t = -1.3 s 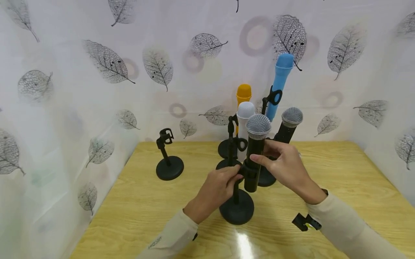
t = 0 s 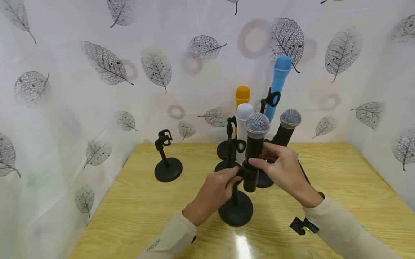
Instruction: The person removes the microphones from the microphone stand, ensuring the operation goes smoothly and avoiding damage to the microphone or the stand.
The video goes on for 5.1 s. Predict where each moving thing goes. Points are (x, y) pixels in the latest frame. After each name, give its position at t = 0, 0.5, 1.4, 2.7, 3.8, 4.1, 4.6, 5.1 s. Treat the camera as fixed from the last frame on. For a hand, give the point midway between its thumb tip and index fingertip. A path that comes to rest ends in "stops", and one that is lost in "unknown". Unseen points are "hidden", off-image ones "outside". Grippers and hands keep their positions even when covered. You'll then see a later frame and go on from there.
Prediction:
black microphone with silver mesh head: (254, 153) (253, 150) (254, 149) (256, 140) (255, 140) (255, 138) (256, 133) (264, 122)
right hand: (250, 155) (250, 152) (251, 155) (253, 147) (251, 152) (249, 151) (251, 145) (256, 137)

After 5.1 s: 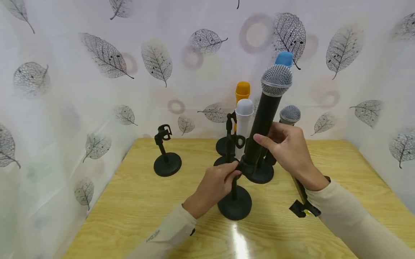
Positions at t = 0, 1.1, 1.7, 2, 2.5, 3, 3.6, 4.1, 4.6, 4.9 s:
black microphone with silver mesh head: (264, 118) (288, 106) (304, 122) (313, 130) (325, 139) (327, 150) (327, 159) (322, 169) (319, 175) (317, 176)
short black stand with cradle clip: (234, 191) (233, 192) (214, 189) (205, 188) (190, 186) (181, 184) (174, 183) (165, 181) (160, 180) (159, 180)
left hand: (240, 170) (238, 169) (216, 167) (205, 166) (187, 165) (177, 163) (167, 162) (157, 159) (151, 157) (151, 157)
right hand: (256, 133) (274, 122) (292, 136) (303, 143) (317, 151) (320, 156) (326, 164) (323, 171) (320, 175) (318, 176)

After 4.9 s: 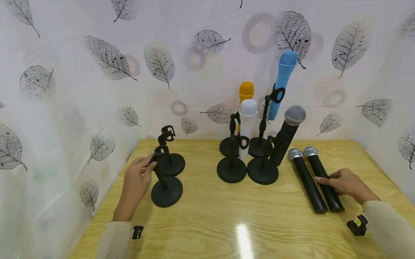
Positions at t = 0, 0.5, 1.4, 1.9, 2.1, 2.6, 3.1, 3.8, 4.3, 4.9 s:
white plastic microphone: (246, 128) (246, 128) (246, 128) (246, 128) (246, 128) (246, 129) (245, 137) (244, 148) (244, 153) (244, 156)
short black stand with ring clamp: (232, 158) (232, 158) (232, 158) (232, 158) (232, 158) (232, 159) (231, 167) (229, 178) (229, 184) (228, 187)
left hand: (154, 158) (150, 160) (220, 154) (234, 141) (238, 143) (237, 147) (235, 156) (234, 166) (234, 170) (234, 174)
right hand: (324, 178) (323, 178) (327, 173) (320, 171) (313, 173) (296, 179) (284, 172) (258, 160) (245, 159) (242, 162)

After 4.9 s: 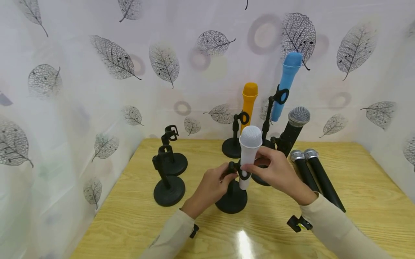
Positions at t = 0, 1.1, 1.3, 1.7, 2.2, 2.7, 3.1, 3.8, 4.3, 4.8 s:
white plastic microphone: (248, 156) (248, 152) (249, 152) (248, 150) (249, 141) (251, 133) (252, 130) (274, 116) (289, 125) (319, 129)
short black stand with ring clamp: (231, 187) (231, 188) (232, 188) (231, 188) (231, 188) (232, 188) (231, 188) (230, 186) (222, 177) (215, 169)
left hand: (237, 174) (237, 175) (237, 175) (237, 175) (237, 175) (237, 175) (237, 175) (236, 174) (226, 165) (218, 155)
right hand: (245, 163) (245, 159) (246, 161) (245, 161) (247, 153) (248, 146) (249, 143) (268, 127) (285, 133) (317, 132)

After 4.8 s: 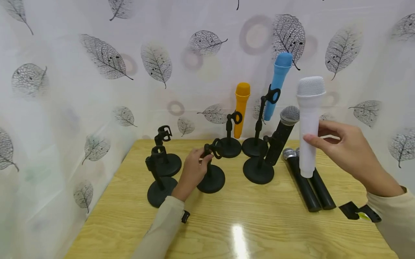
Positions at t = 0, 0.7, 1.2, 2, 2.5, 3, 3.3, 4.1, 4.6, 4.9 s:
white plastic microphone: (309, 127) (338, 133) (339, 146) (332, 172) (327, 177) (324, 177) (324, 176) (321, 168) stops
short black stand with ring clamp: (209, 168) (203, 157) (200, 152) (197, 148) stops
left hand: (212, 155) (204, 144) (200, 139) (196, 135) (195, 134) (194, 133) (192, 136) (226, 139) (227, 124) (231, 119)
right hand: (307, 131) (335, 136) (342, 147) (332, 175) (326, 181) (326, 179) (330, 177) (326, 173) (298, 176) (287, 180)

